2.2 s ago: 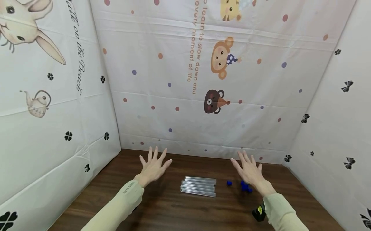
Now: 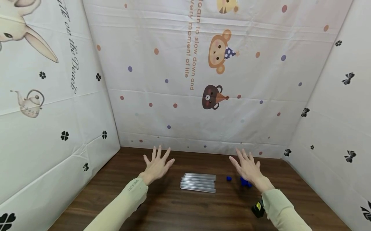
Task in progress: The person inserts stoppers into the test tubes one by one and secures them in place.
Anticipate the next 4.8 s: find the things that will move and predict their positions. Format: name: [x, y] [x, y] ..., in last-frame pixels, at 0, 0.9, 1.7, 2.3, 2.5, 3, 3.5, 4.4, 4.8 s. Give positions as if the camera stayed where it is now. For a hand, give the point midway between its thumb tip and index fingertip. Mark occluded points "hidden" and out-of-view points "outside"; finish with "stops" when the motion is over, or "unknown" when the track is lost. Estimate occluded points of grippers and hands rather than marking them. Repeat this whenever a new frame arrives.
clear test tube: [200, 175] [200, 175] [200, 175] [200, 175] [200, 175] [200, 174] [199, 172] [191, 161] [189, 161]

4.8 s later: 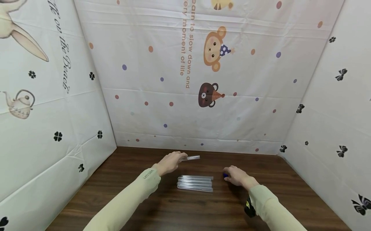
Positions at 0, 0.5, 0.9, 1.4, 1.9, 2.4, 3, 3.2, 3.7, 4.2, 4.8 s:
clear test tube: [185, 159] [186, 160] [187, 160] [188, 160] [189, 160] [190, 162] [192, 163] stops
blue stopper: [225, 175] [226, 174] [226, 171] [223, 166] [219, 162] [216, 162] [212, 162] stops
left hand: [183, 161] [184, 162] [185, 163] [185, 163] [187, 164] stops
right hand: [226, 177] [226, 179] [226, 175] [225, 168] [221, 164] [218, 163] [215, 163] stops

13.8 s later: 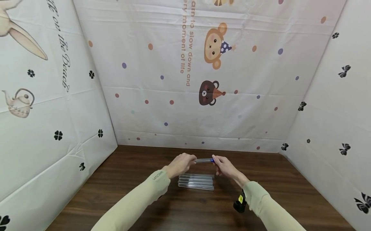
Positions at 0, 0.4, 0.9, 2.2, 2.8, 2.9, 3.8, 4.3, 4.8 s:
clear test tube: [198, 161] [197, 162] [197, 161] [175, 154] [153, 162] [151, 163] [143, 168] [140, 170] [139, 170]
blue stopper: [212, 160] [212, 161] [212, 161] [182, 144] [158, 150] [155, 152] [148, 157] [145, 158] [145, 158]
left hand: [196, 165] [195, 167] [195, 166] [173, 161] [153, 166] [151, 166] [144, 172] [142, 172] [141, 171]
right hand: [215, 162] [215, 163] [214, 163] [229, 164] [240, 164] [241, 167] [244, 173] stops

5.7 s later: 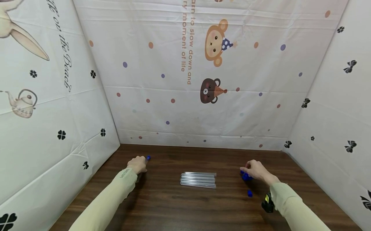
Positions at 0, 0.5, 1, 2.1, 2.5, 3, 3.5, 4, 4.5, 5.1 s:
left hand: [144, 171] [147, 171] [155, 164] [178, 166] [184, 168] [189, 173] [192, 175] [189, 174] [192, 174] [194, 174]

